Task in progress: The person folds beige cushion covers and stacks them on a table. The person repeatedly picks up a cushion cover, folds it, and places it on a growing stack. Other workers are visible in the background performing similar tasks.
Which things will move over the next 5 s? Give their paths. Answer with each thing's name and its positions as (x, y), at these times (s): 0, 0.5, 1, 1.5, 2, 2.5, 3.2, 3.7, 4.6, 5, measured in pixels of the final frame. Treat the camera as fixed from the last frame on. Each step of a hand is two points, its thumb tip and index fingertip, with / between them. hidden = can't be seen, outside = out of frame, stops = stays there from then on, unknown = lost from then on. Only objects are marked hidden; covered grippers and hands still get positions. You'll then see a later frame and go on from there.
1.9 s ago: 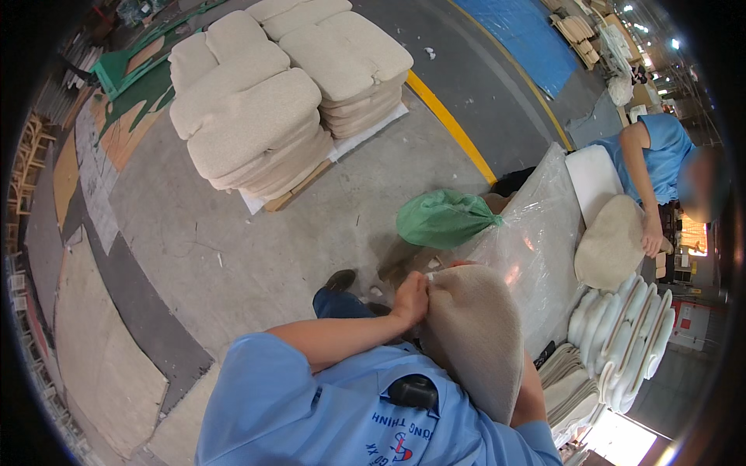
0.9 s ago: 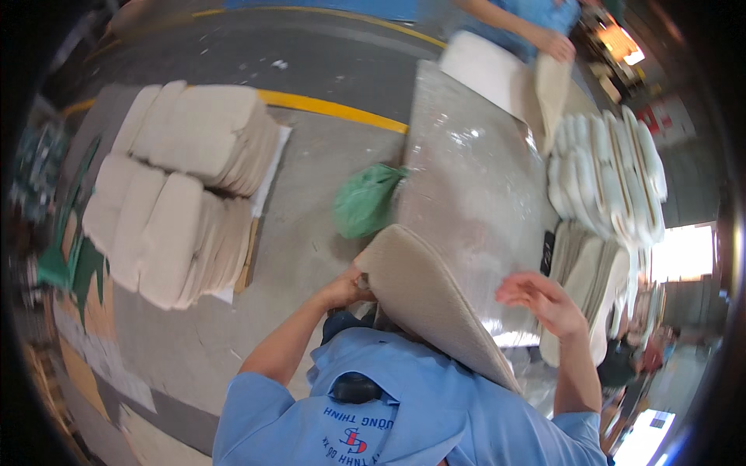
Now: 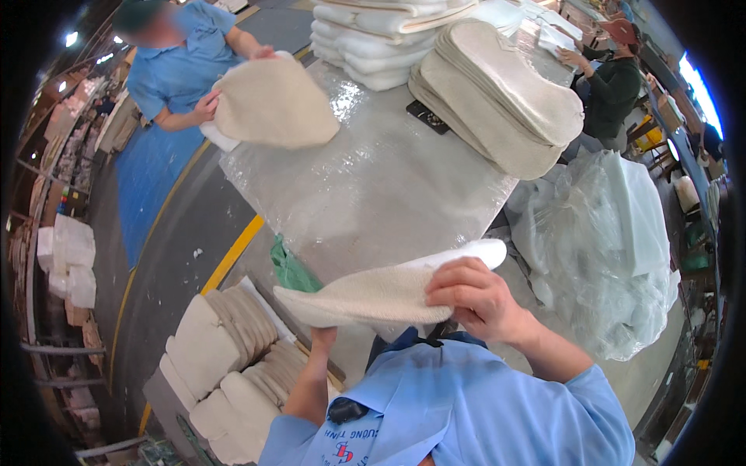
beige fabric cushion cover: (375, 298) (375, 321) (402, 339) (394, 362) (378, 357) (404, 330) (412, 324) (406, 335) (406, 323) (399, 313)
white padded cushion insert: (460, 255) (427, 271) (488, 277) stops
left hand: (340, 301)/(331, 285) (335, 326)/(335, 314) (361, 309)/(376, 302) (353, 370)/(379, 373) (347, 303)/(362, 296) (392, 282)/(406, 261) (459, 301)/(439, 308) (438, 328)/(439, 320) (454, 327)/(449, 318) (447, 331)/(435, 313)
right hand: (452, 310)/(432, 301) (453, 343)/(443, 338) (478, 323)/(465, 323) (434, 344)/(428, 342) (441, 346)/(439, 338) (447, 281)/(453, 273) (468, 318)/(467, 311) (431, 332)/(430, 295) (440, 328)/(447, 321) (442, 326)/(450, 332)

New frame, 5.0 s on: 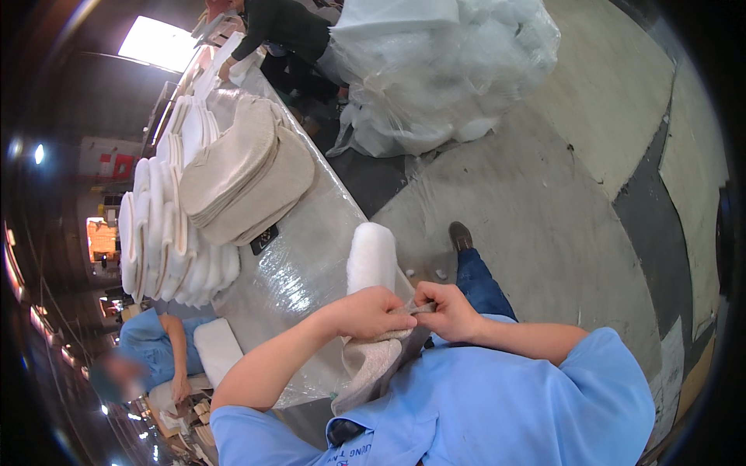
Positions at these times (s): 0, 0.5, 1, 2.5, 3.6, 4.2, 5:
beige fabric cushion cover: (371, 363) (362, 352) (352, 318) (388, 316) (418, 318) (436, 303) (421, 311)
white padded cushion insert: (371, 261) (371, 241) (365, 236) (397, 249) hidden hidden (398, 254)
left hand: (411, 321)/(391, 325) (385, 295)/(375, 289) (377, 260)/(364, 259) (396, 248)/(400, 253) (403, 246)/(411, 260) (404, 235)/(414, 247) (374, 281)/(379, 287)
right hand: (413, 318)/(424, 310) (399, 306)/(399, 297) (380, 269)/(376, 263) (413, 239)/(403, 254) (418, 237)/(410, 256) (421, 236)/(411, 256) (415, 234)/(403, 258)

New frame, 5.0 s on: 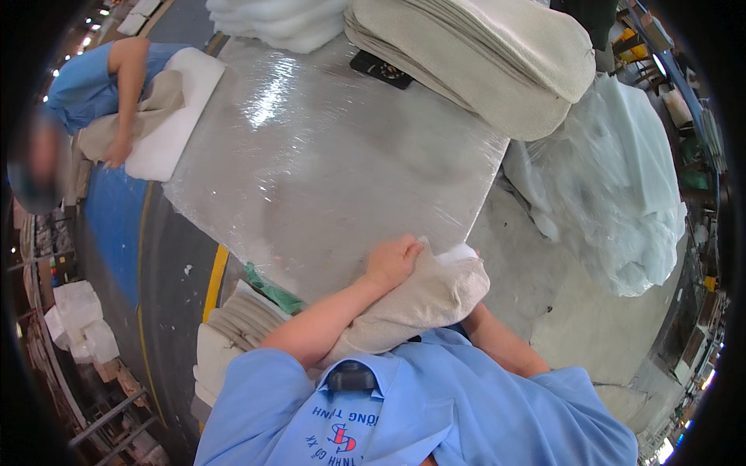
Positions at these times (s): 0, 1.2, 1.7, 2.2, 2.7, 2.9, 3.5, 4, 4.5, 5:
beige fabric cushion cover: (414, 305) (404, 311) (389, 301) (376, 315) (416, 224) (400, 261) (398, 282) (420, 294) (431, 304) (439, 310)
white padded cushion insert: (457, 253) (452, 254) (321, 332) (317, 325) hidden hidden hidden (461, 223) (460, 231) (458, 243)
left hand: (420, 246)/(411, 249) (368, 272)/(358, 273) (350, 355)/(350, 347) (371, 326)/(370, 310) (395, 209)/(390, 202) (402, 250)/(402, 244) (411, 242)/(421, 249) (419, 246)/(416, 250) (431, 254)/(431, 265) (429, 244)/(424, 252)
right hand: (475, 252)/(447, 251) (472, 251)/(442, 259) (435, 207)/(432, 205) (350, 293)/(361, 278) (422, 197)/(396, 198) (438, 237)/(419, 224) (472, 244)/(459, 239) (471, 255)/(460, 253) (477, 245)/(453, 243) (464, 261)/(443, 264)

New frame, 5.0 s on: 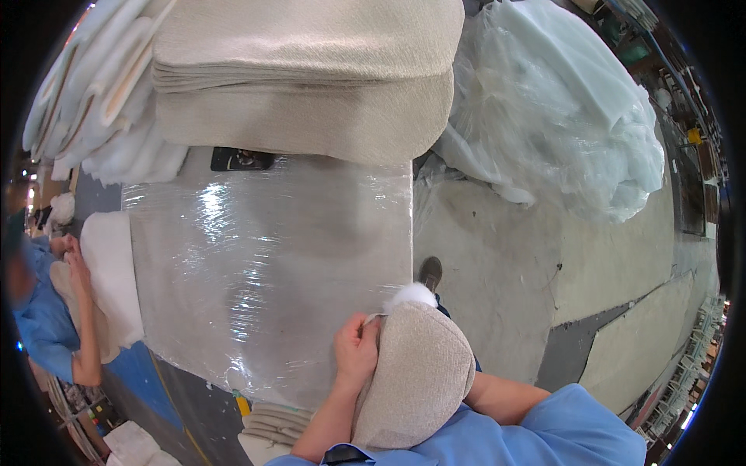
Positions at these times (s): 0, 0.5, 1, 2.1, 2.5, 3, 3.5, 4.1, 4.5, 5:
beige fabric cushion cover: (417, 375) (416, 375) (408, 378) (420, 395) (425, 400) (424, 396) (425, 400) (415, 400) (394, 397) (408, 398)
left hand: (375, 318)/(375, 327) (391, 304)/(387, 312) (400, 306)/(392, 315) (435, 325)/(421, 327) (444, 330)/(430, 333) (441, 325)/(427, 330) (444, 332)/(427, 342) (436, 329)/(419, 335) (429, 331)/(412, 339) (434, 325)/(420, 331)
right hand: (426, 309)/(407, 321) (421, 328)/(407, 336) (405, 347)/(398, 350) (450, 314)/(457, 317) (455, 329)/(464, 327) (443, 319)/(447, 327) (448, 330)/(455, 332) (418, 331)/(415, 339) (441, 342)/(421, 349) (441, 322)/(424, 336)

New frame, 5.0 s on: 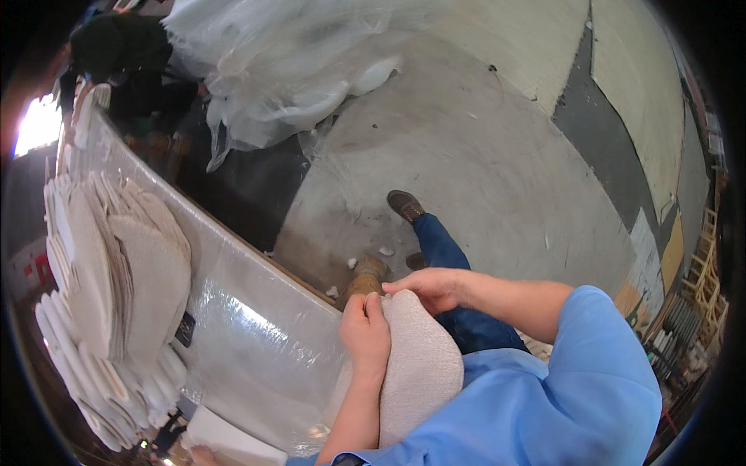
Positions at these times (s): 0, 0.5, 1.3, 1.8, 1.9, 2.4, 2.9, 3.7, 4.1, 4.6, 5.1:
beige fabric cushion cover: (417, 368) (427, 366) (410, 376) (381, 385) (382, 389) (380, 367) (382, 370) (270, 415) (383, 399) (379, 358) (387, 352)
white padded cushion insert: hidden hidden hidden hidden hidden hidden hidden (160, 425) (318, 350) (354, 296) (371, 291)
left hand: (374, 294)/(373, 307) (382, 303)/(378, 314) (385, 310)/(396, 302) (369, 402)/(352, 382) (358, 431)/(339, 420) (345, 413)/(362, 401) (336, 435)/(354, 410) (256, 460)/(247, 439) (319, 406)/(320, 391) (347, 351)/(347, 349) (358, 313)/(354, 300)
right hand: (383, 282)/(387, 303) (383, 297)/(395, 300) (405, 253)/(389, 264) (380, 285)/(373, 254) (381, 292)/(372, 257) (376, 281)/(373, 255) (379, 281)/(380, 257) (336, 377)/(322, 361) (376, 409)/(347, 389) (377, 327)/(363, 316) (403, 322)/(399, 319)

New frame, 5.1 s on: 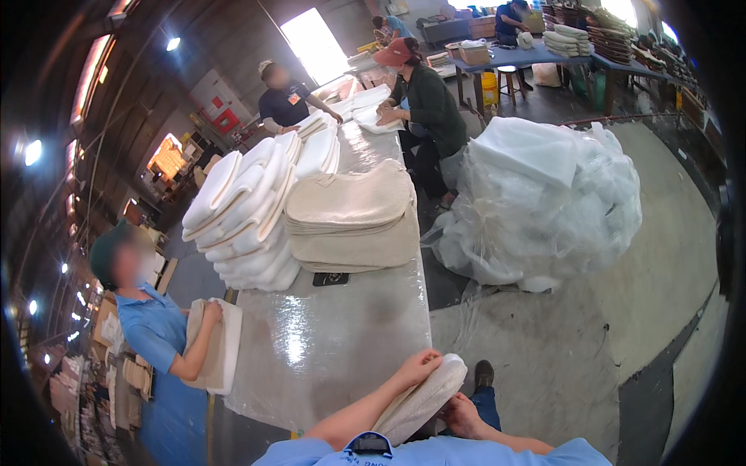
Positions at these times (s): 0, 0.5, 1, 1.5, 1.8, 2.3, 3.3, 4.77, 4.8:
beige fabric cushion cover: (420, 402) (415, 408) (414, 411) (420, 411) (417, 411) (417, 405) (421, 416) (445, 435) (446, 436)
left hand: (442, 361)/(442, 358) (460, 372)/(457, 374) (458, 371)/(453, 374) (459, 372)/(456, 374) (459, 374)/(451, 373) (461, 381)/(453, 377) (464, 380)/(460, 380) (478, 385)/(473, 389) (478, 384)/(473, 389)
right hand: (444, 397)/(443, 395) (453, 396)/(450, 398) (451, 390)/(448, 386) (459, 371)/(456, 373) (461, 370)/(459, 372) (464, 370)/(463, 373) (458, 388)/(447, 385) (479, 389)/(468, 393) (479, 389)/(468, 392)

